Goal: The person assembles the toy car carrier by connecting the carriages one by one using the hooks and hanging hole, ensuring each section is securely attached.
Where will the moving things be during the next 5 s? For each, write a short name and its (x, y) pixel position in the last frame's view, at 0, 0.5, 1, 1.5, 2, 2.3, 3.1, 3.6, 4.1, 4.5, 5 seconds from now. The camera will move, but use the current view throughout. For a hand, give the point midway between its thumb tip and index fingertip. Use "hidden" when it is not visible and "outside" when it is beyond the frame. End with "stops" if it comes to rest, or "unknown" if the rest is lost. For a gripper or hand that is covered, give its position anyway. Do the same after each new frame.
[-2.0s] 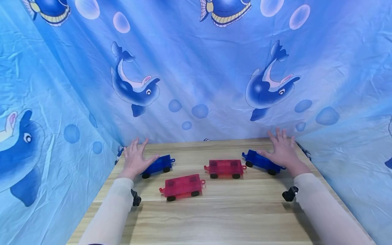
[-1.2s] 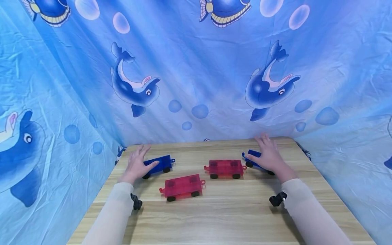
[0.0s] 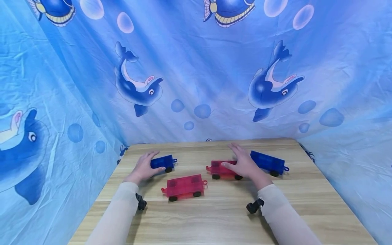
blue toy carriage: (159, 165) (159, 165) (159, 165) (159, 165) (156, 165) (151, 165) (148, 163) (151, 160) (150, 163) (151, 165) (153, 166)
red toy carriage: (185, 186) (185, 186) (185, 186) (185, 187) (184, 184) (183, 181) (184, 175) (185, 171) (185, 167) stops
left hand: (157, 160) (160, 162) (162, 163) (161, 164) (157, 164) (152, 164) (147, 162) (151, 159) (151, 162) (151, 164) (153, 165)
right hand: (222, 155) (209, 161) (193, 178) (189, 188) (188, 185) (187, 183) (187, 177) (187, 172) (187, 169) stops

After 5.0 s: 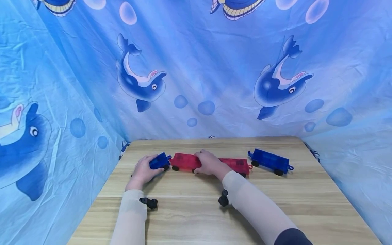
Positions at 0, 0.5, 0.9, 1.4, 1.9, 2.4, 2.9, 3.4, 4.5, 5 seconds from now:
blue toy carriage: (156, 163) (156, 163) (156, 165) (154, 166) (152, 167) (149, 168) (147, 169) stops
right hand: (190, 165) (190, 165) (191, 164) (193, 165) (212, 162) (225, 158) (233, 157) (234, 156) (226, 164) (224, 167)

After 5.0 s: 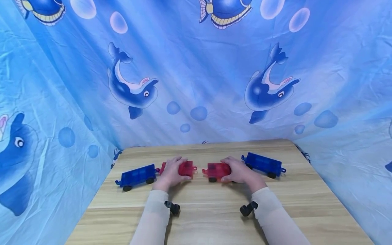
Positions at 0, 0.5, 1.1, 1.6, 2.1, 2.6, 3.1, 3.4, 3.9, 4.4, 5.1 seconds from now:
red toy carriage: (224, 171) (223, 171) (224, 171) (222, 170) (222, 169) (220, 167) (217, 166) (214, 165) stops
right hand: (218, 171) (217, 172) (218, 172) (216, 171) (216, 169) (214, 168) (210, 166) (208, 166) stops

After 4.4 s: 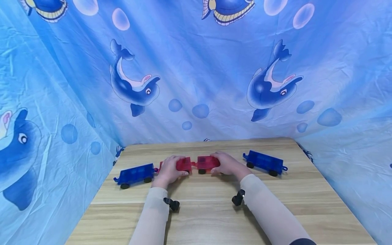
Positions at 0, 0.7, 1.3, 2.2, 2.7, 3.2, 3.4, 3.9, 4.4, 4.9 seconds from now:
left hand: (182, 165) (183, 167) (182, 167) (182, 167) (179, 168) (180, 166) (184, 162) (208, 160) (218, 162) (220, 163)
right hand: (207, 164) (207, 164) (211, 165) (247, 154) (256, 156) (258, 157) (259, 157) (261, 157) (261, 158) (260, 160)

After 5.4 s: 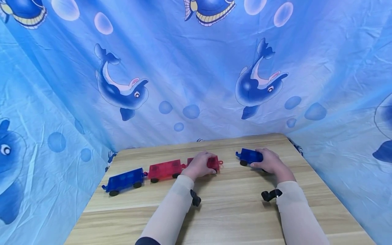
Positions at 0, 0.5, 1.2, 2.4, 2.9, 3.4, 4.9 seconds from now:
blue toy carriage: (256, 159) (257, 159) (252, 159) (241, 158) (239, 158) (236, 160) (235, 161)

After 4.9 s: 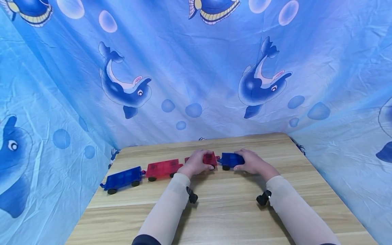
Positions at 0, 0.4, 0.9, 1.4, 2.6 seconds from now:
blue toy carriage: (124, 179) (124, 179) (124, 179) (124, 179) (132, 176)
red toy carriage: (163, 169) (163, 169) (163, 169) (163, 169) (173, 167)
blue toy carriage: (237, 161) (238, 161) (238, 161) (237, 161) (246, 160)
left hand: (210, 160) (209, 161) (210, 161) (210, 163) (182, 167)

